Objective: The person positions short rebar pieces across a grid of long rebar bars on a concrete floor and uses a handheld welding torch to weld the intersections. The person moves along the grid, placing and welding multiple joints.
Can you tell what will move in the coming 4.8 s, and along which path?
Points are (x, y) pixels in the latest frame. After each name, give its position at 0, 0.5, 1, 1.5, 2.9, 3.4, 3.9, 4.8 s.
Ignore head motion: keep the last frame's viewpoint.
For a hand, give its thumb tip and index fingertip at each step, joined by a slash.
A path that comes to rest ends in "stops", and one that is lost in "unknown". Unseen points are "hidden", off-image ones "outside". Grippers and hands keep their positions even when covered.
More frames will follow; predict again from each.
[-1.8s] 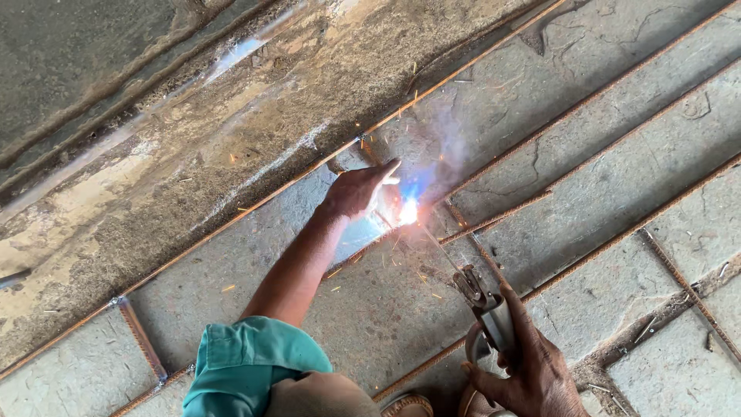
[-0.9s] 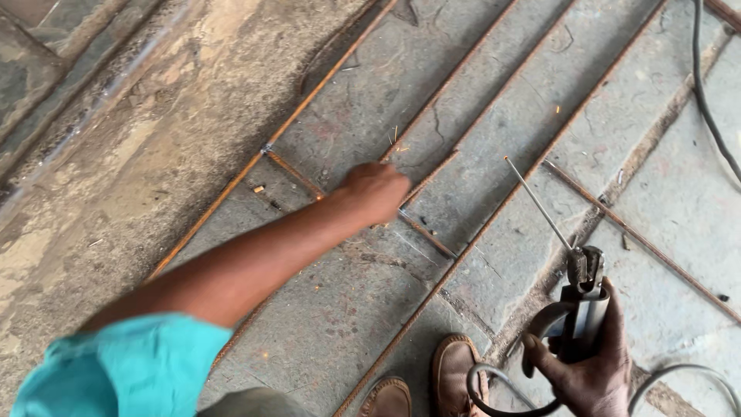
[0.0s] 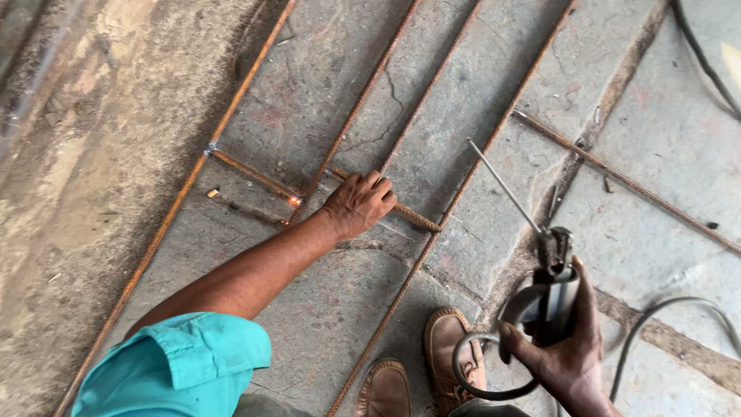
welding torch (black electrode holder with rod): (556, 290) (580, 284) (606, 284) (570, 287) (563, 286) (563, 286) (563, 286) (566, 293)
short rusty rebar piece: (386, 202) (381, 203) (379, 204) (380, 203) (378, 202) (372, 198) (370, 197) (377, 200)
left hand: (379, 201)/(381, 198) (377, 205)/(382, 198) (371, 196)/(375, 194) (364, 196)/(369, 193) (367, 202)/(367, 199) (345, 188)/(349, 181) (334, 182)/(342, 178) (394, 206)/(405, 203)
right hand: (504, 329)/(575, 260) (530, 312)/(607, 259) (548, 301)/(633, 263) (546, 306)/(584, 270) (420, 247)/(438, 247) (418, 229)/(429, 231) (418, 228)/(429, 229) (554, 311)/(586, 282)

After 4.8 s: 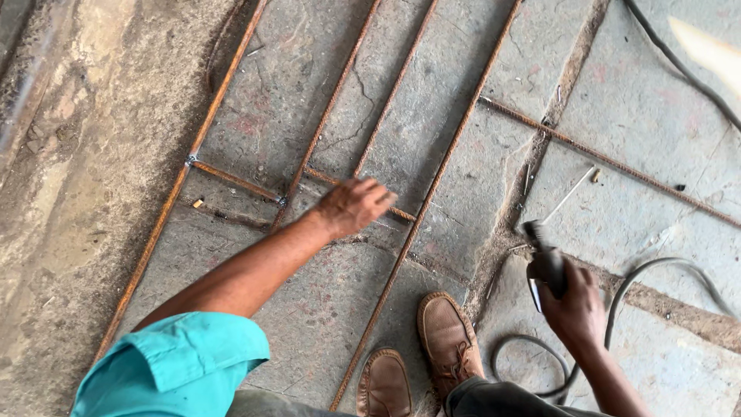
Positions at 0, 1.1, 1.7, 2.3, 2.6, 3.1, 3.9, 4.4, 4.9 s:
welding torch (black electrode holder with rod): (546, 264) (595, 264) (549, 304) (526, 297) (521, 298) (518, 300) (518, 300) (478, 231) (463, 206)
left hand: (376, 199)/(386, 195) (401, 279)/(389, 266) (401, 278)/(376, 200) stops
right hand: (539, 285)/(567, 254) (554, 310)/(607, 229) (544, 360)/(554, 269) (525, 347)/(526, 259) (521, 352)/(520, 259) (520, 354)/(520, 263) (519, 351)/(518, 259) (473, 284)/(501, 191) (451, 252)/(484, 160)

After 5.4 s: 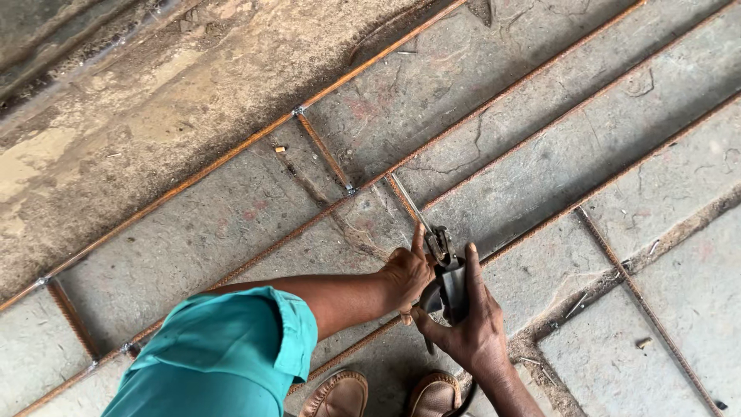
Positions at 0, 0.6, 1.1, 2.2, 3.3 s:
welding torch (black electrode holder with rod): (450, 278) (445, 279) (442, 278) (439, 278) (563, 413)
left hand: (403, 318)/(438, 254) (423, 314)/(447, 265) (428, 307)/(447, 271) (429, 298)/(455, 268) (401, 314)/(398, 271)
right hand: (414, 313)/(475, 242) (409, 316)/(471, 240) (408, 315)/(469, 240) (406, 313)/(462, 239) outside/(583, 401)

